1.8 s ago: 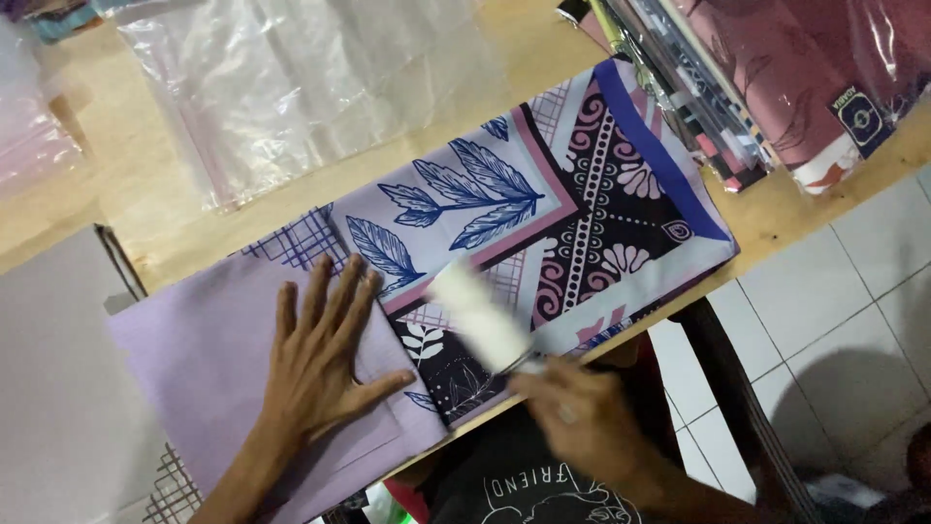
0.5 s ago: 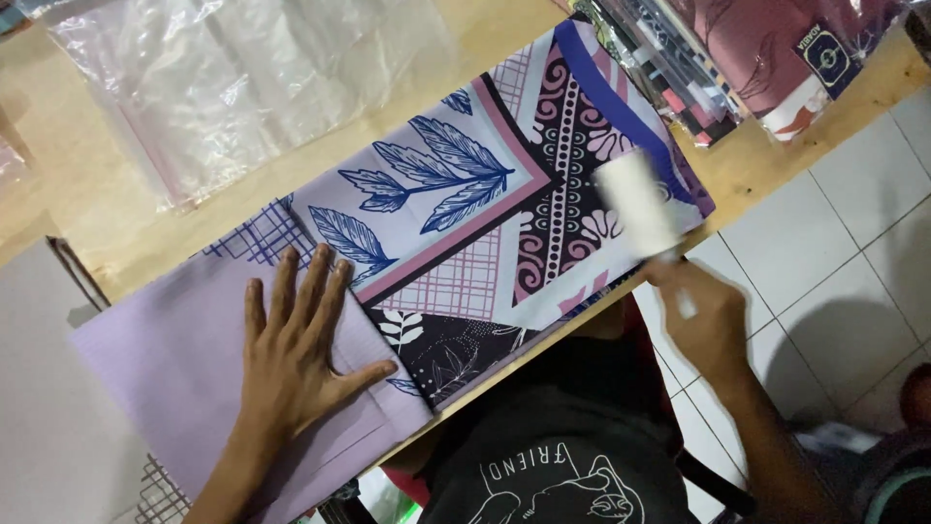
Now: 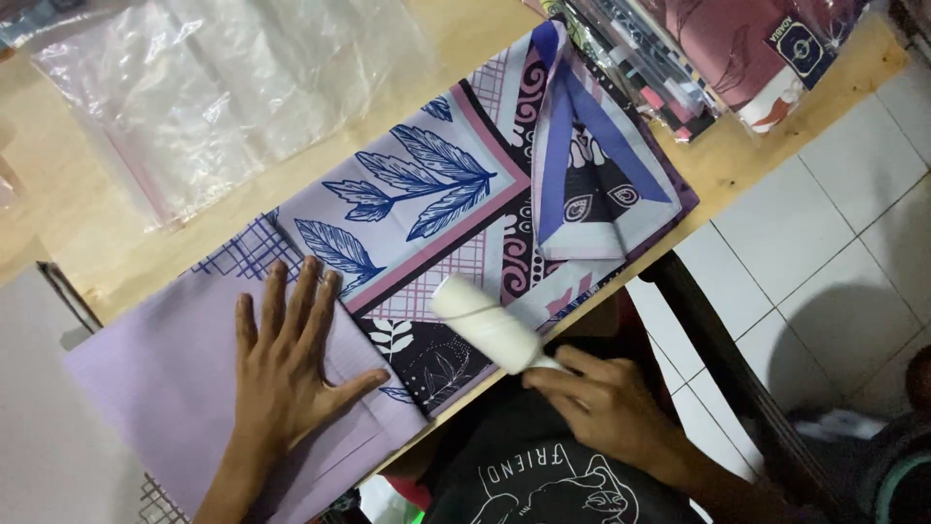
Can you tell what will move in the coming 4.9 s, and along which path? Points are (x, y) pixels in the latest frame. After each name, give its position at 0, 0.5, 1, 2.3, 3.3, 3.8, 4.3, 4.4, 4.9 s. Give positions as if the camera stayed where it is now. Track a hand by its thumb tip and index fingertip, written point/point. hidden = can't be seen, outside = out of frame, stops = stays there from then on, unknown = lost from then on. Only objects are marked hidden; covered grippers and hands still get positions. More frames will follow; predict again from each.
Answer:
white lint roller: (489, 326) (747, 197) (730, 80) (679, 132) (661, 163) (429, 384) (577, 246) (631, 216) (514, 297)
left hand: (386, 379)/(333, 272) (384, 381)/(332, 275) (388, 384)/(346, 281) (507, 172)/(505, 124) (499, 99)/(501, 42) (396, 412)/(320, 336) (403, 420)/(321, 341) stops
right hand: (552, 381)/(536, 367) (731, 279)/(712, 278) (657, 172)/(686, 163) (660, 213)/(664, 211) (657, 242)/(648, 232) (492, 442)/(476, 455) (608, 324)/(588, 320) (657, 294)/(635, 287) (579, 361)/(551, 359)

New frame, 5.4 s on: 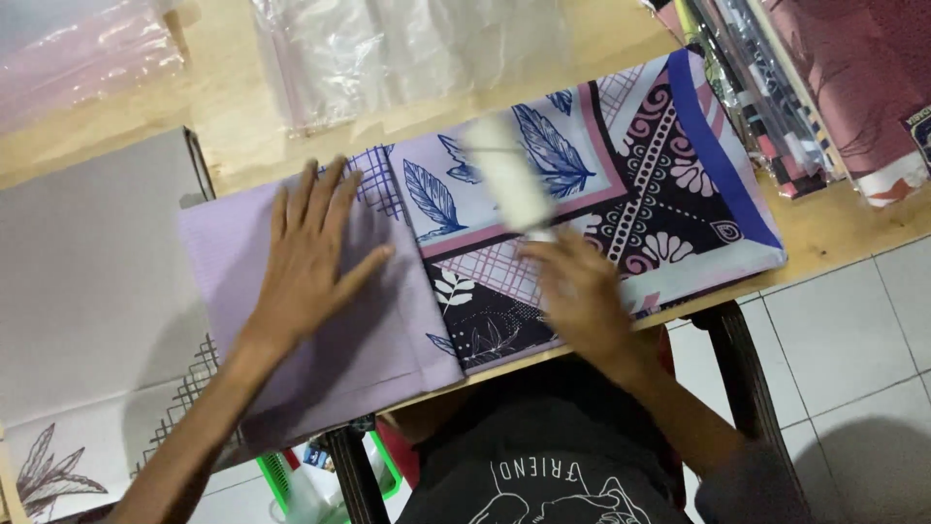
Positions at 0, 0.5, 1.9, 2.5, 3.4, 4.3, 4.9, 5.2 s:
white lint roller: (509, 178) (568, 96) (350, 149) (358, 164) (380, 82) (611, 97) (474, 309) (575, 277)
left hand: (392, 253)/(359, 170) (401, 228)/(363, 148) (469, 406)/(487, 348) (441, 395)/(464, 373) (411, 336)/(415, 265) (398, 227)/(368, 163) (435, 342)/(415, 279) (446, 346)/(418, 280)
right hand: (533, 266)/(521, 255) (584, 177)/(567, 173) (417, 148)/(399, 127) (433, 177)/(416, 155) (448, 154)/(431, 134) (619, 182)/(606, 175) (504, 393)/(490, 382) (581, 359)/(573, 340)

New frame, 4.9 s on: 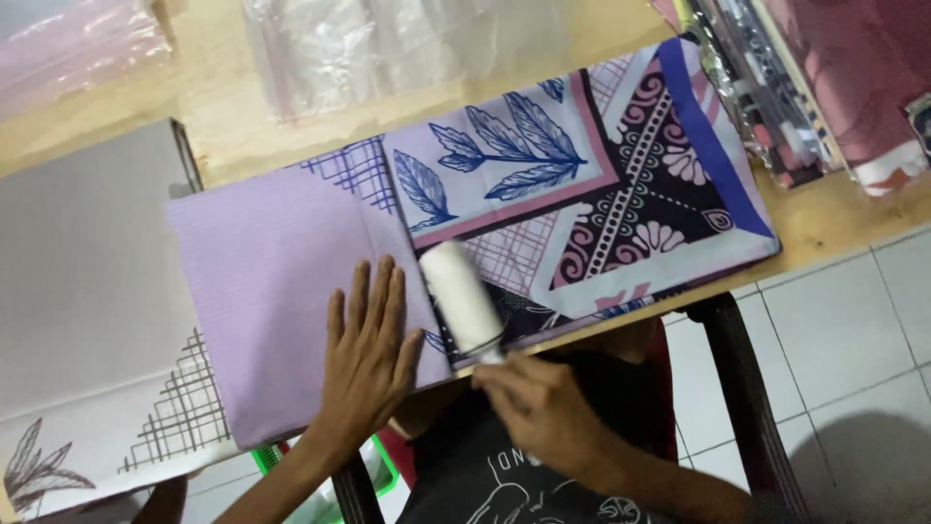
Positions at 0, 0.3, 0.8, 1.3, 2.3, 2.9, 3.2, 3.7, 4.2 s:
white lint roller: (463, 298) (565, 266) (784, 223) (774, 228) (899, 175) outside (787, 113) (335, 219) (215, 198)
blue, pink and black floral cloth: (579, 204) (579, 204) (579, 204) (571, 219) (564, 227) (564, 223) (550, 206) stops
left hand: (423, 332)/(402, 268) (434, 336)/(405, 270) (434, 341)/(403, 274) (437, 342)/(407, 273) (674, 61)/(691, 13) (682, 41)/outside (483, 207)/(483, 156) (435, 388)/(452, 332) (331, 374)/(346, 318)
right hand: (493, 383)/(479, 372) (572, 349)/(564, 330) (784, 306)/(764, 296) (755, 328)/(724, 313) (757, 234)/(797, 237) (822, 253)/(817, 245) (710, 225)/(769, 219) (394, 208)/(387, 192) (309, 202)/(272, 176)

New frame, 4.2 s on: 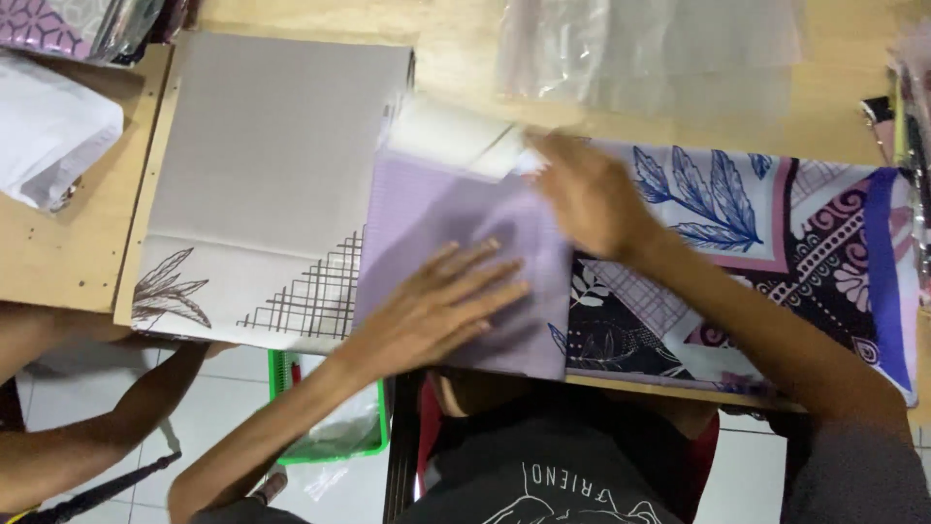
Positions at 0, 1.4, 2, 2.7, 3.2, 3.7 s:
white lint roller: (458, 140) (310, 145) (231, 54) (593, 29) (866, 10) (755, 118)
lilac cloth with blue grid print: (465, 255) (463, 258) (428, 244) (604, 165) (717, 260) (673, 264)
left hand: (492, 333)/(531, 292) (371, 305)/(342, 268) (311, 309)/(327, 303) (593, 361)/(661, 340) (795, 394)/(872, 396) (808, 374)/(811, 379)
right hand: (532, 177)/(515, 142) (403, 127)/(385, 140) (351, 65)/(337, 77) outside/(628, 8) (852, 81)/(864, 99) (804, 182)/(790, 158)

